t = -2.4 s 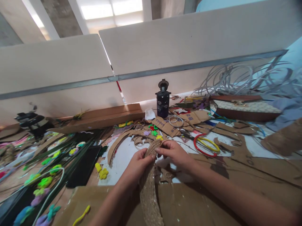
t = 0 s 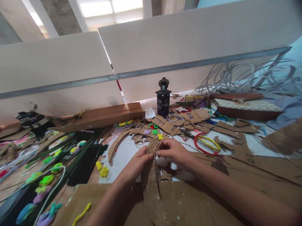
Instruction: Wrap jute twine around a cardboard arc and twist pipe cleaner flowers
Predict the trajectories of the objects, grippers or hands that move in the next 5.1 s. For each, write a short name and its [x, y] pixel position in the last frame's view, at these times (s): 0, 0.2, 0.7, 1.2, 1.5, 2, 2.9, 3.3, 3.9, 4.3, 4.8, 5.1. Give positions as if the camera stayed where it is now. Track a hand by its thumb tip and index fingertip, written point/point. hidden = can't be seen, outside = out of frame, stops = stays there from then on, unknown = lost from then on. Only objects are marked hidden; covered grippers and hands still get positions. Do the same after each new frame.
twine-wrapped cardboard crescent: [149, 176] [149, 176] [149, 177] [149, 176] [150, 176] [151, 177] [150, 174] [150, 167] [152, 166] [140, 171] [137, 174] [136, 173]
red and yellow handled scissors: [198, 139] [198, 139] [198, 139] [198, 139] [198, 139] [198, 139] [198, 139] [198, 139] [198, 139] [198, 139] [202, 137] [204, 135]
left hand: [155, 155]/[158, 149] [158, 156]/[158, 149] [156, 155]/[158, 149] [156, 155]/[157, 149] [157, 155]/[158, 151] [158, 154]/[157, 153] [161, 157]/[160, 149] [159, 153]/[161, 149] [161, 154]/[159, 151] [151, 151]/[151, 150] [147, 149]/[147, 147] [146, 148]/[148, 146]
right hand: [156, 154]/[156, 152] [157, 154]/[156, 153] [157, 154]/[156, 152] [157, 154]/[156, 152] [155, 154]/[154, 151] [155, 153]/[155, 150] [155, 150]/[153, 149] [153, 152]/[152, 151] [154, 151]/[153, 150] [180, 150]/[179, 151] unknown

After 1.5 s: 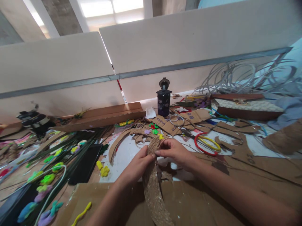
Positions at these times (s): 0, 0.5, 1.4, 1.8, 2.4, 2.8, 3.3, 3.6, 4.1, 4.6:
twine-wrapped cardboard crescent: [150, 176] [152, 176] [150, 173] [151, 166] [152, 166] [140, 170] [137, 173] stops
red and yellow handled scissors: [199, 139] [199, 139] [199, 139] [199, 139] [199, 139] [199, 139] [202, 137] [205, 135] [168, 156] [166, 158]
left hand: [158, 154]/[158, 150] [158, 154]/[158, 152] [161, 156]/[160, 149] [160, 153]/[161, 148] [161, 153]/[160, 151] [152, 151]/[152, 150] [147, 148]/[148, 147] [147, 148]/[149, 145] [146, 147]/[147, 146] [147, 147]/[148, 148]
right hand: [155, 153]/[155, 150] [156, 152]/[155, 149] [155, 150]/[154, 149] [154, 152]/[153, 151] [154, 151]/[153, 150] [181, 150]/[180, 151] unknown

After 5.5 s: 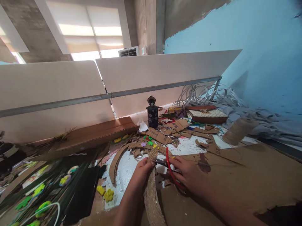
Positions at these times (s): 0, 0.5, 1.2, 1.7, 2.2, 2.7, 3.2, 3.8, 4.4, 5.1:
twine-wrapped cardboard crescent: [150, 186] [151, 189] [149, 191] [148, 191] [150, 190] [154, 187] [155, 184] [155, 183] [156, 172] [156, 165]
red and yellow handled scissors: [168, 165] [169, 166] [170, 165] [173, 142] [176, 143] stops
left hand: [157, 163]/[157, 161] [158, 164]/[158, 162] [158, 164]/[157, 163] [156, 162]/[155, 161] [160, 165]/[158, 156] [164, 168]/[162, 165] [164, 167]/[161, 164] [164, 166]/[162, 163] [164, 168]/[160, 162] [164, 166]/[161, 161]
right hand: [173, 171]/[164, 163] [172, 172]/[165, 163] [173, 170]/[167, 163] [175, 146]/[171, 143] [157, 162]/[156, 164] [160, 159]/[160, 160] [162, 156]/[162, 157] [161, 161]/[158, 159] [162, 156]/[162, 157] [162, 157]/[161, 158]

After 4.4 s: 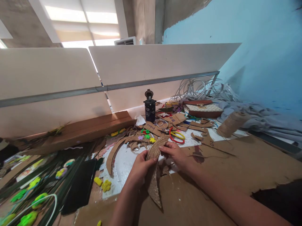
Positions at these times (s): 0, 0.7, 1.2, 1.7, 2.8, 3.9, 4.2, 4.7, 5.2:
twine-wrapped cardboard crescent: [152, 163] [152, 157] [152, 150] [142, 137] [139, 140] [142, 146] [147, 145] [151, 144] [152, 144]
left hand: [160, 159]/[157, 153] [160, 157]/[157, 153] [157, 156]/[155, 154] [141, 154]/[141, 147] [137, 152]/[133, 147] [140, 150]/[138, 152] [142, 150]/[140, 152] [143, 150]/[142, 152] [144, 151]/[143, 152]
right hand: [158, 148]/[159, 149] [159, 149]/[157, 150] [160, 145]/[162, 149] [162, 143]/[161, 144] [148, 141]/[151, 142] [151, 148]/[147, 149] [148, 151]/[146, 153] stops

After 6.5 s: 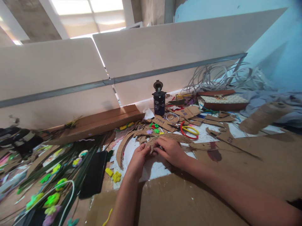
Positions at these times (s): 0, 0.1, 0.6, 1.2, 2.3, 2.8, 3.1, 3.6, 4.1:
left hand: [154, 146]/[152, 147] [154, 146]/[152, 147] [154, 146]/[152, 146] [153, 146]/[152, 146] [158, 151]/[153, 145] [156, 152]/[153, 145] [156, 152]/[153, 145] [157, 153]/[154, 146] [158, 154]/[155, 146]
right hand: [156, 148]/[156, 149] [156, 148]/[156, 149] [156, 148]/[156, 149] [156, 148]/[156, 149] [157, 148]/[156, 149] [158, 145]/[156, 147] [159, 146]/[157, 147] [158, 147]/[156, 136] [158, 147]/[156, 138]

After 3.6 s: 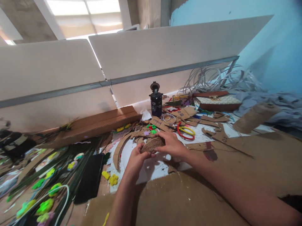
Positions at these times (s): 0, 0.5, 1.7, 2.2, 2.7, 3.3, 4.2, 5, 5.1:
twine-wrapped cardboard crescent: [157, 142] [157, 142] [156, 144] [152, 139] [152, 134] stops
left hand: [154, 154]/[151, 148] [155, 155]/[152, 148] [156, 153]/[152, 149] [150, 149]/[147, 147] [149, 145]/[147, 143] [153, 148]/[150, 146] stops
right hand: [155, 148]/[153, 138] [155, 149]/[153, 139] [155, 151]/[152, 143] [157, 141]/[154, 136] [151, 145]/[149, 146] [152, 148]/[150, 149] [152, 142]/[154, 145] [151, 146]/[154, 149] [151, 146]/[154, 149]

